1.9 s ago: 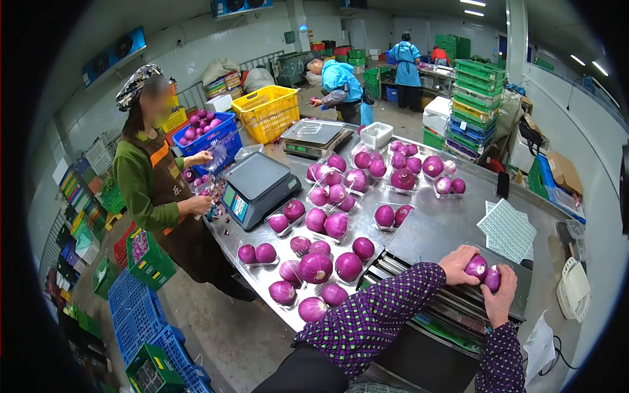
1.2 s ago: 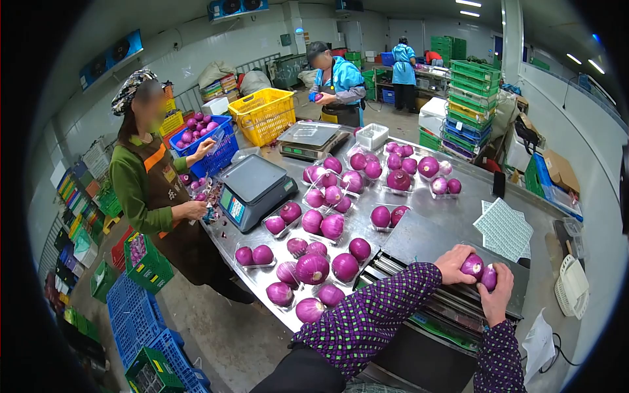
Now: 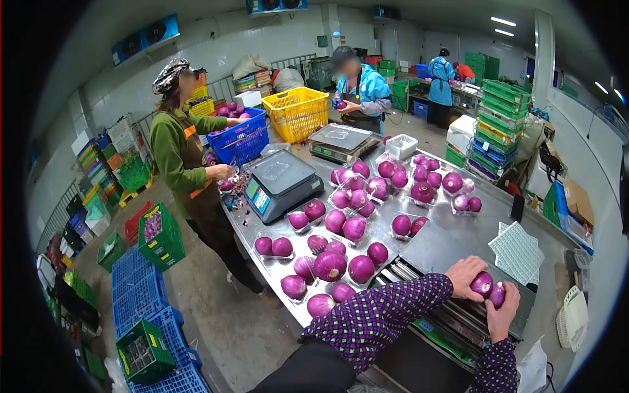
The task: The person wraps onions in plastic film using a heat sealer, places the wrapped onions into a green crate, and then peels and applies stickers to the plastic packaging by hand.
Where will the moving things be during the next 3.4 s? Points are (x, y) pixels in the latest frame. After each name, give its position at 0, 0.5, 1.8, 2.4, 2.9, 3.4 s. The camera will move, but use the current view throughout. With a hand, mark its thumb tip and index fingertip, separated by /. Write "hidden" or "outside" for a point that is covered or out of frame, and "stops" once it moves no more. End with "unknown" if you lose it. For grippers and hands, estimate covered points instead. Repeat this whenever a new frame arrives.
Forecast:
clear tray with two red onions: (488, 289) (491, 288) (492, 289) (494, 289) (458, 367) (441, 371)
clear plastic wrapping film: hidden hidden (476, 330) (492, 282) (462, 351) (440, 367)
left hand: (478, 298)/(485, 267) (480, 299)/(487, 262) (432, 309)/(421, 313) (481, 260)/(476, 266) (441, 347)/(438, 342) (395, 333)/(395, 330)
right hand: (491, 304)/(507, 284) (501, 301)/(519, 280) (508, 362)/(504, 370) (518, 280)/(513, 285) (483, 366)/(485, 355) (483, 389)/(483, 384)

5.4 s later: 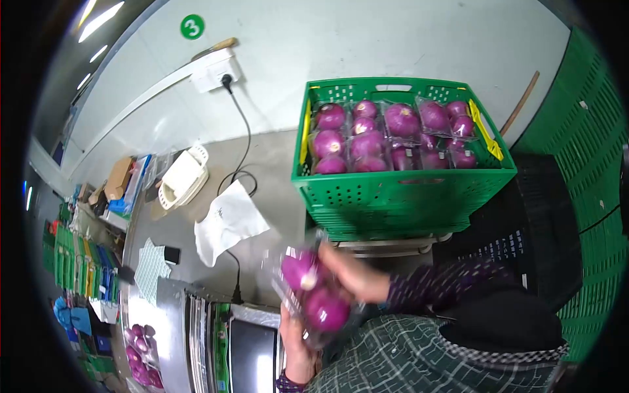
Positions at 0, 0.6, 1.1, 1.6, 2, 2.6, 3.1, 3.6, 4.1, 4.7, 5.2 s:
clear tray with three red onions: outside outside outside outside outside (163, 374) (164, 355) (161, 352) (161, 352) (164, 353) (236, 377)
clear plastic wrapping film: hidden hidden hidden hidden hidden (211, 365) (211, 365) (211, 365) (192, 375) (176, 347) (244, 367)
left hand: (291, 320)/(295, 298) (313, 305)/(320, 303) outside outside outside (166, 392)/(164, 386) (162, 369)/(158, 365) (178, 388)/(174, 389) outside (153, 363)/(162, 362) (226, 391)/(238, 392)
right hand: (328, 242)/(310, 257) (405, 127)/(405, 133) (201, 231)/(200, 224) outside outside (160, 363)/(157, 358) (157, 345)/(151, 344) (163, 322)/(163, 315) (165, 339)/(175, 344) (148, 330)/(152, 332) (216, 358)/(218, 354)

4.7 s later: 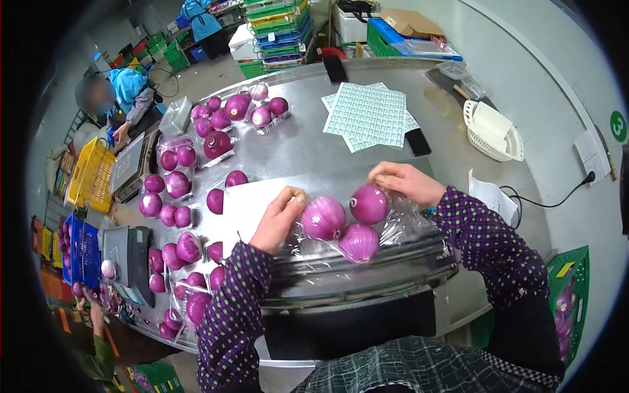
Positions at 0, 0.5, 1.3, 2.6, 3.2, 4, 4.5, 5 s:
clear tray with three red onions: (349, 221) (380, 338) (375, 330) (495, 368) (553, 377) hidden hidden hidden
clear plastic wrapping film: (346, 218) (379, 322) (367, 313) hidden hidden hidden hidden hidden
left hand: (301, 195)/(310, 207) (343, 330)/(342, 337) (287, 339)/(295, 348) (477, 380)/(486, 357) (534, 374)/(538, 370) (540, 373)/(543, 367) (396, 363)/(389, 356) (181, 318)/(179, 319)
right hand: (375, 182)/(367, 185) (408, 316)/(402, 307) (437, 307)/(436, 309) (524, 353)/(508, 349) unknown

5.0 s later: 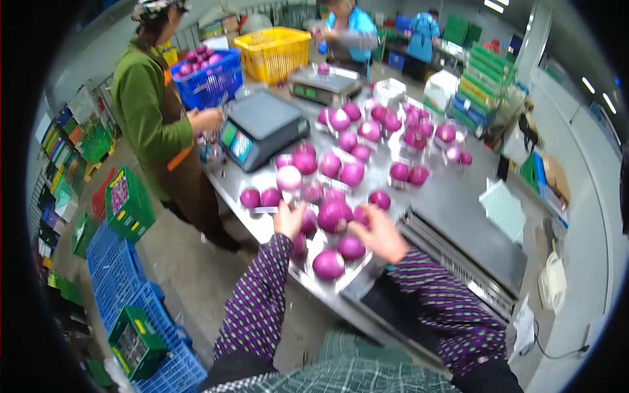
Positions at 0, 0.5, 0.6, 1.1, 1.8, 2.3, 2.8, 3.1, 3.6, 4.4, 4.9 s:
clear tray with one large red onion: (334, 216) (339, 213) (353, 206) (481, 230) (484, 245) (484, 245) (484, 245) (484, 245) (492, 278) (453, 317) (414, 361)
clear plastic wrapping film: hidden hidden hidden (452, 277) (452, 277) (462, 288) (490, 292) (472, 240) (475, 277) (445, 319) (402, 364)
left hand: (304, 205)/(291, 204) (310, 200)/(310, 192) (322, 189)/(323, 180) (469, 224)/(466, 222) (464, 243)/(459, 235) (453, 259)/(438, 257) (478, 233)/(481, 246) (482, 204)/(479, 207) (492, 247)/(483, 257) (426, 293)/(425, 293) (382, 308)/(380, 315)
right hand: (353, 228)/(364, 208) (332, 217)/(348, 196) (351, 214)/(367, 187) (488, 237)/(504, 215) (512, 269)/(522, 243) (508, 304)/(512, 316) (562, 285)/(554, 290) (512, 232)/(508, 236) (521, 266)/(515, 269) (498, 337)/(495, 335) (475, 371)/(471, 373)

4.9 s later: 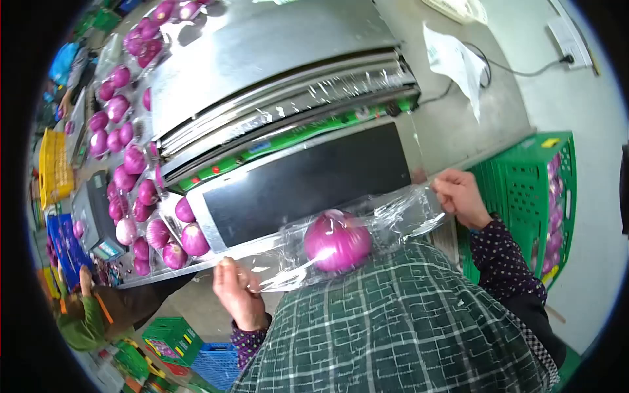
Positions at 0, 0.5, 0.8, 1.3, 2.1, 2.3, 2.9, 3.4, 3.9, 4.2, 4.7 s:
clear tray with one large red onion: (337, 242) (369, 284) (395, 282) (552, 253) (526, 280) (524, 280) hidden hidden hidden hidden hidden
white sticker backing sheet: (455, 65) (455, 65) (455, 65) (455, 65) (455, 65) (455, 65) (455, 65) (455, 65) (543, 89) (541, 84) (515, 90)
clear plastic wrapping film: (342, 239) (365, 272) hidden hidden hidden hidden hidden hidden hidden hidden hidden
left hand: (230, 255)/(236, 263) (363, 239)/(360, 216) (415, 318)/(437, 260) (559, 243)/(558, 232) (530, 260)/(537, 264) (533, 259)/(539, 262) (475, 202)/(466, 201) (454, 88)/(461, 74) (560, 80)/(554, 84) (551, 94)/(545, 101) (549, 118)/(541, 115)
right hand: (434, 179)/(432, 184) (363, 252)/(351, 251) (417, 225)/(390, 237) (573, 266)/(565, 253) (548, 271)/(546, 278) (545, 268)/(545, 275) (559, 246)/(561, 243) (554, 211)/(560, 203) (555, 172)/(565, 149) (575, 164)/(577, 146) (564, 150)/(563, 139)

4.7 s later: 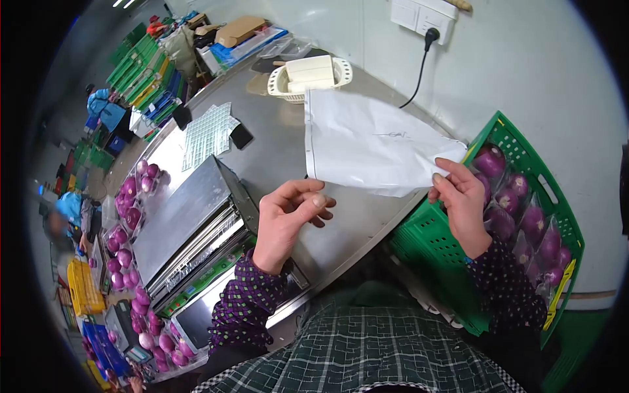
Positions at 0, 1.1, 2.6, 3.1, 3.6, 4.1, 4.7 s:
white sticker backing sheet: (371, 144) (359, 228) (409, 263) (383, 339) (342, 352) (257, 338) hidden
left hand: (317, 196)/(322, 192) (364, 219)/(353, 220) (364, 224)/(357, 245) (315, 349)/(313, 346) outside/(314, 382) (241, 346)/(239, 341) (248, 362)/(249, 353)
right hand: (437, 177)/(435, 161) (384, 227)/(389, 207) (515, 219)/(520, 205) (363, 356)/(350, 349) (344, 358)/(339, 356) (265, 356)/(268, 352) (222, 304)/(228, 303)

